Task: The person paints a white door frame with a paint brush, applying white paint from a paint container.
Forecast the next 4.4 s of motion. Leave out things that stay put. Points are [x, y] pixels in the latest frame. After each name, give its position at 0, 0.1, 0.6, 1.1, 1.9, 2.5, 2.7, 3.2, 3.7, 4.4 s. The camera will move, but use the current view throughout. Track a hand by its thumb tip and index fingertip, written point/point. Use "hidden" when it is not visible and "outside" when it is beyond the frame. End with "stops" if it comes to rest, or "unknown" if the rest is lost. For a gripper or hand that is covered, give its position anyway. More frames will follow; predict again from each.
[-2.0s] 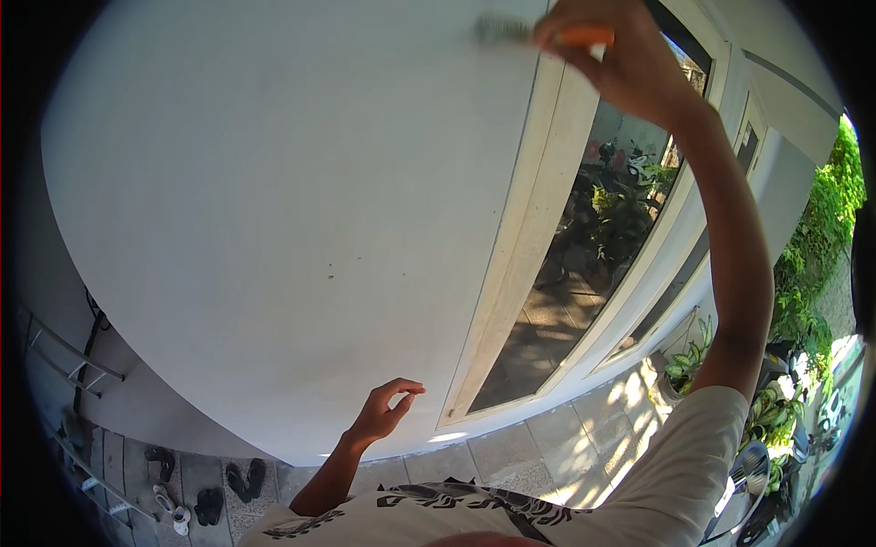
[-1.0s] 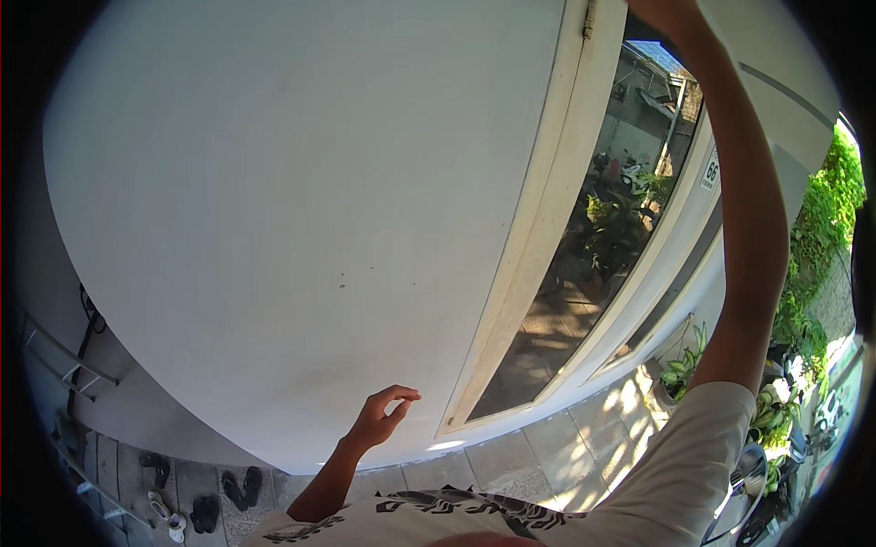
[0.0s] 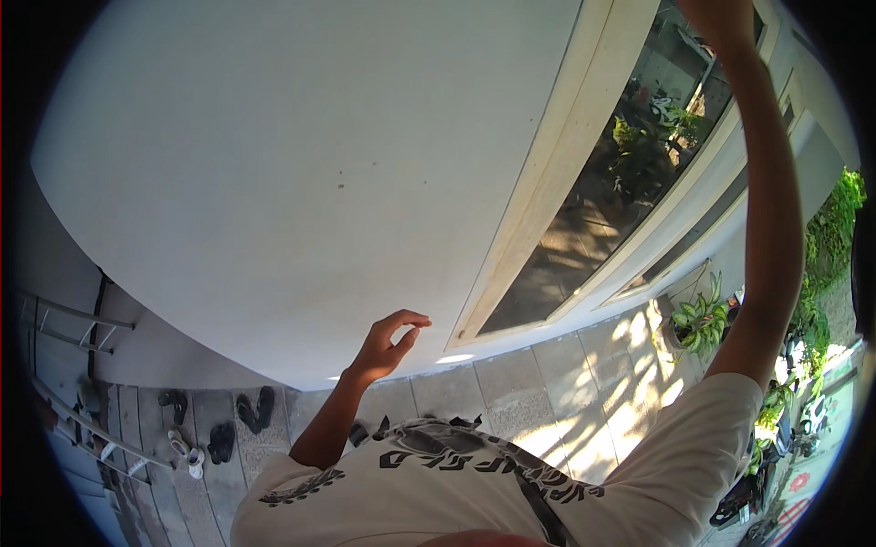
paint brush with orange handle: [623, 37] [629, 34] [515, 302] [498, 382] [546, 482] [639, 539] outside outside [688, 537] [730, 525]
left hand: [416, 331]/[424, 324] [412, 334]/[420, 327] [409, 356]/[418, 347] [401, 410]/[410, 401] [466, 483]/[478, 477] [611, 524]/[617, 522] [630, 536]/[635, 535] [674, 521]/[674, 525] [708, 494]/[709, 498] [736, 488]/[735, 491]

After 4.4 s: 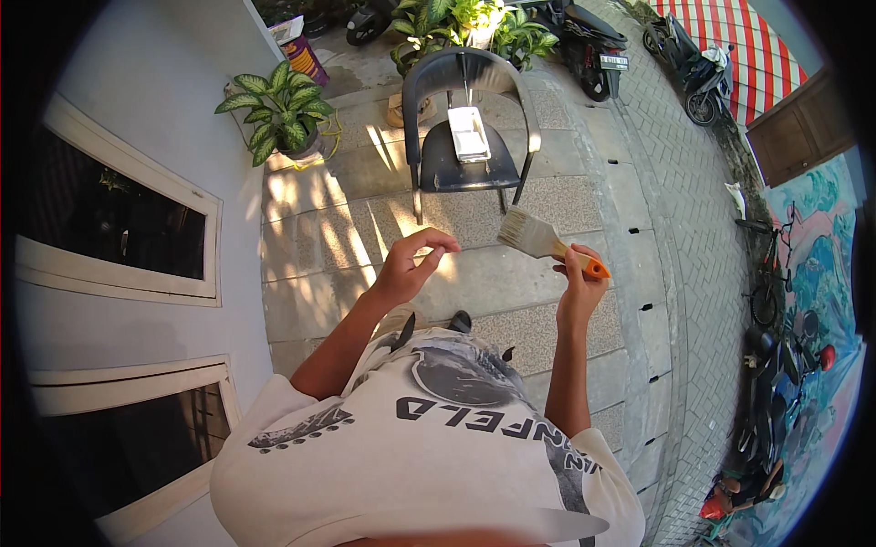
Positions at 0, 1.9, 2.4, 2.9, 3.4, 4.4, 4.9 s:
paint brush with orange handle: [553, 246] [502, 120] [484, 123] [478, 124] [477, 126] [478, 134] [477, 138]
left hand: [441, 251]/[454, 248] [405, 152]/[392, 143] [414, 158]/[392, 154] stops
right hand: [571, 251]/[572, 246] [500, 116]/[501, 120] [483, 122]/[484, 122] [475, 123]/[476, 123] [474, 123]/[475, 124] [481, 137]/[478, 134] [482, 140]/[478, 139]

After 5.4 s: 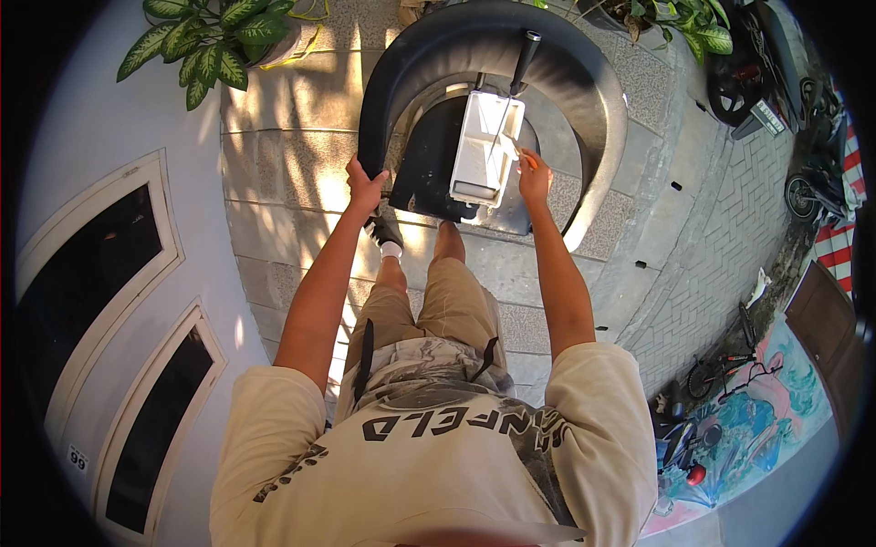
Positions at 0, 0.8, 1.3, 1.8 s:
paint brush with orange handle: [517, 153] [531, 172] [372, 251] [268, 387]
left hand: [385, 173]/[359, 151] [389, 185]/[367, 164] [335, 344]/[333, 331] [312, 432]/[305, 427]
right hand: [519, 158]/[521, 152] [573, 183]/[553, 179] [401, 236]/[388, 248] [264, 378]/[266, 387]

